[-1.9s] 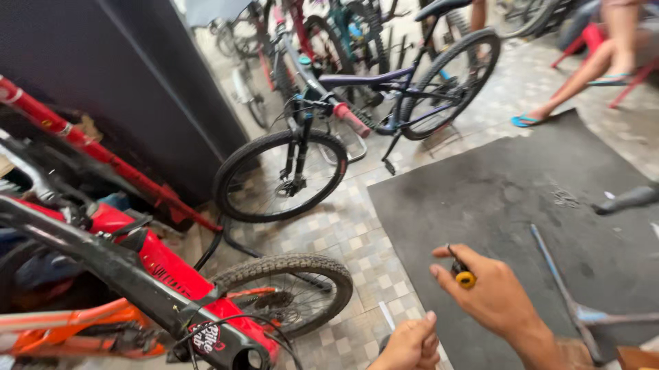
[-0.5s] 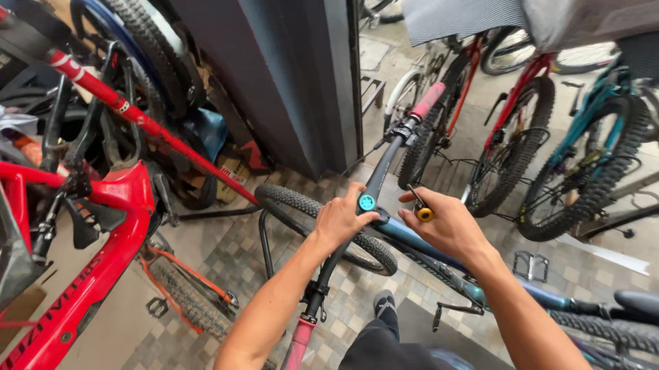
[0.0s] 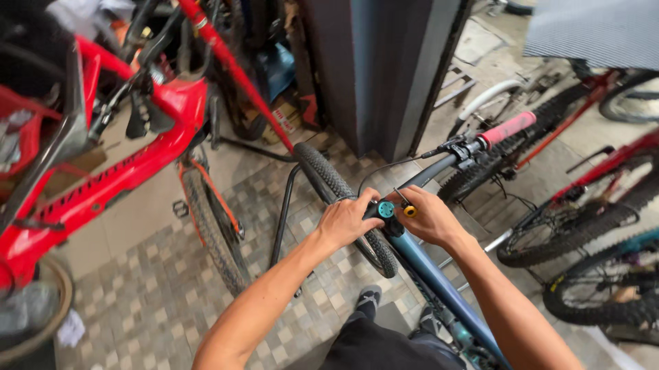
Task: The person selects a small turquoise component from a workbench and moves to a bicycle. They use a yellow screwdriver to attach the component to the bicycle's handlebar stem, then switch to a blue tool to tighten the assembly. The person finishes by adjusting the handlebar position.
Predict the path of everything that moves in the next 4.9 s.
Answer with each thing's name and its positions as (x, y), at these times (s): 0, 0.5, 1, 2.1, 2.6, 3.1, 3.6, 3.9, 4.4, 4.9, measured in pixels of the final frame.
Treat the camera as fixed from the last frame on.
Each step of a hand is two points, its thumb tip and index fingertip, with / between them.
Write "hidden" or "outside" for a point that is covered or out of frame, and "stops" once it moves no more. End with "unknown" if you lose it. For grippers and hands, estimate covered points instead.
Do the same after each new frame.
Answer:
yellow folding hex key set: (409, 210) (409, 207) (410, 213) (413, 217) (430, 229) (410, 264) (402, 272) (399, 269) (411, 220) (409, 206)
left hand: (382, 223)/(375, 197) (383, 216)/(378, 199) (375, 210)/(384, 195) (385, 214)/(376, 199) (361, 225)/(368, 227) (353, 231)/(380, 223) (358, 236)/(376, 238) (357, 233)/(375, 236) (348, 209)/(363, 215) (390, 218)/(377, 199)
right hand: (398, 212)/(391, 200) (396, 211)/(390, 199) (396, 217)/(393, 205) (399, 221)/(390, 203) (407, 238)/(400, 218) (394, 268)/(396, 256) (390, 277)/(394, 264) (391, 274)/(390, 257) (395, 225)/(397, 215) (397, 207)/(404, 199)

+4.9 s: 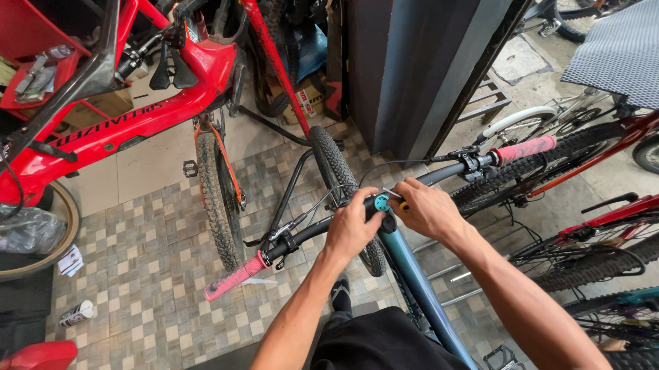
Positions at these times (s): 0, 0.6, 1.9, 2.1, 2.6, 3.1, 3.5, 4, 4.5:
yellow folding hex key set: (403, 205) (395, 215) (405, 210) (390, 219) (393, 185) (405, 190) (415, 205) (505, 228) (622, 302)
left hand: (381, 212)/(373, 191) (384, 214)/(378, 189) (342, 182)/(371, 179) (344, 179)/(378, 173) (351, 147)/(387, 139) (379, 145)/(396, 121) (409, 157)/(425, 131) (532, 176)/(558, 159) (641, 239)/outside
right hand: (390, 203)/(399, 196) (396, 216)/(386, 201) (386, 207)/(388, 196) (382, 218)/(375, 200) (377, 185)/(377, 172) (395, 191)/(389, 169) (411, 201)/(411, 189) (496, 221)/(509, 203) (606, 271)/(638, 274)

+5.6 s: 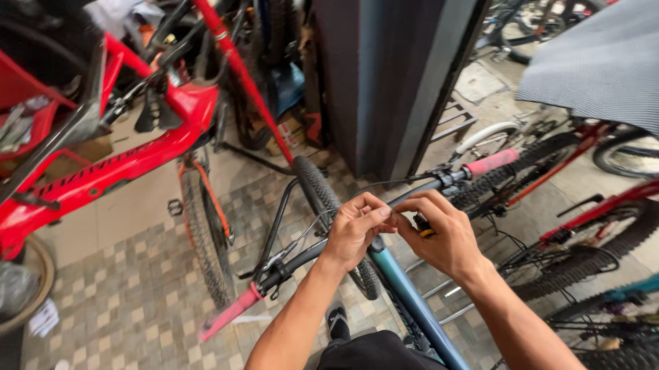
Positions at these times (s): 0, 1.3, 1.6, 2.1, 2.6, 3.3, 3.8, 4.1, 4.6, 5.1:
yellow folding hex key set: (423, 226) (390, 215) (388, 216) (386, 211) (402, 210) (409, 213) (472, 245) (522, 264) (579, 277) (577, 247)
small round turquoise mount: hidden (372, 219) (371, 220) (372, 220) (372, 220) (370, 221) (360, 213) stops
left hand: (384, 208)/(386, 210) (381, 229)/(368, 211) (382, 228)/(369, 213) (381, 228)/(368, 212) (380, 228)/(369, 211) (375, 230)/(362, 207) (468, 198)/(472, 187) (522, 206)/(522, 201) (569, 277)/(607, 260) (549, 238)/(593, 209)
right hand: (398, 219)/(399, 208) (378, 216)/(381, 206) (376, 217)/(379, 208) (377, 217)/(381, 209) (374, 217)/(381, 211) (378, 211)/(382, 205) (446, 232)/(445, 214) (505, 249)/(500, 220) (641, 282)/(562, 241) outside/(575, 207)

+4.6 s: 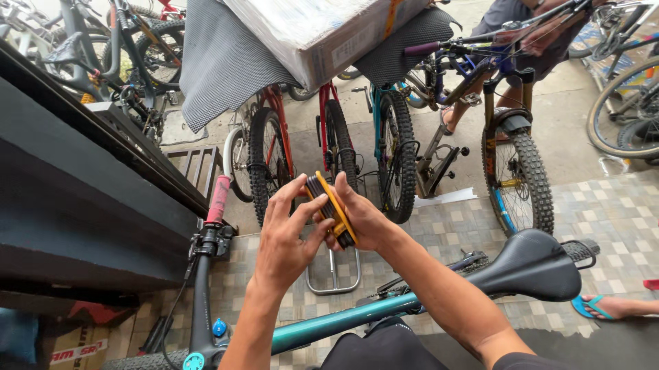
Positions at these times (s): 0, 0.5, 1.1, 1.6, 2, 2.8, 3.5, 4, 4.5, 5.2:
yellow folding hex key set: (331, 210) (307, 203) (258, 234) (285, 264) (273, 274) (241, 290) outside outside hidden hidden
left hand: (326, 221)/(320, 195) (290, 220)/(277, 187) (261, 242)/(227, 213) (286, 272)/(257, 254) (267, 282)/(250, 278) (246, 313)/(245, 312) outside outside unknown
right hand: (347, 176)/(307, 197) (336, 158)/(283, 179) (279, 190)/(231, 209) (292, 231)/(265, 241) (279, 245)/(258, 250) (237, 301)/(228, 283) outside outside unknown

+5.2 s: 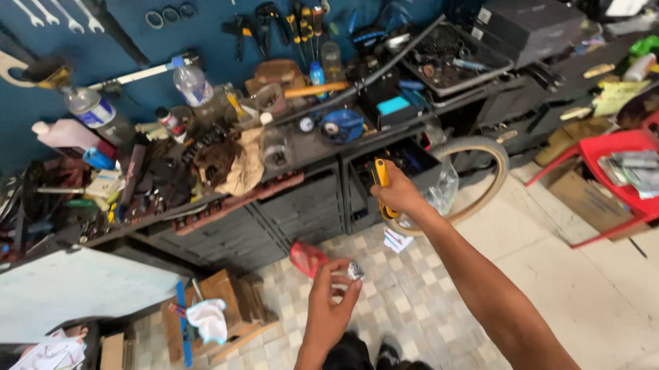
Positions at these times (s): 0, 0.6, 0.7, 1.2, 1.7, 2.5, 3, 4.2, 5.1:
yellow folding hex key set: (385, 188) (383, 104) (385, 101) (398, 103) (398, 103) hidden hidden hidden hidden
blue T-handle hex wrench: hidden (420, 92) (420, 92) (428, 89) (533, 257) outside hidden hidden hidden
left hand: (359, 286)/(349, 265) (339, 205)/(335, 197) (337, 194)/(334, 188) (376, 163)/(378, 157) (470, 249)/(497, 234) outside unknown
right hand: (372, 188)/(377, 164) (384, 121)/(383, 100) (388, 111)/(390, 95) (431, 99)/(429, 86) (523, 254)/(537, 251) outside unknown

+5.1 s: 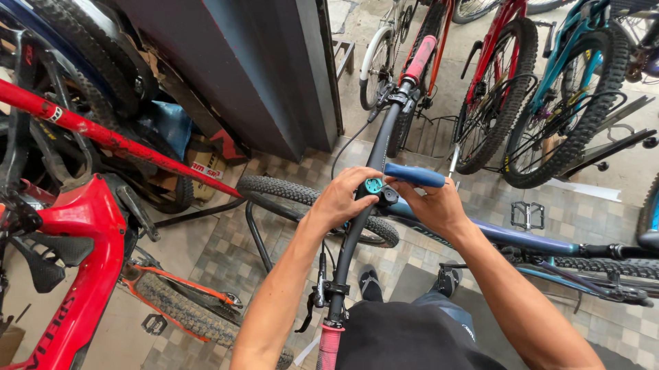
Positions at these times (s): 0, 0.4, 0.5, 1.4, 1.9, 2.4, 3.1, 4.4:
blue T-handle hex wrench: (414, 176) (416, 175) (416, 175) (411, 171) (405, 173) (405, 167) (401, 164) (405, 159)
left hand: (376, 200)/(379, 173) (375, 198)/(379, 174) (376, 198)/(379, 175) (377, 199)/(379, 175) (378, 198)/(379, 173) (383, 186)/(383, 177) stops

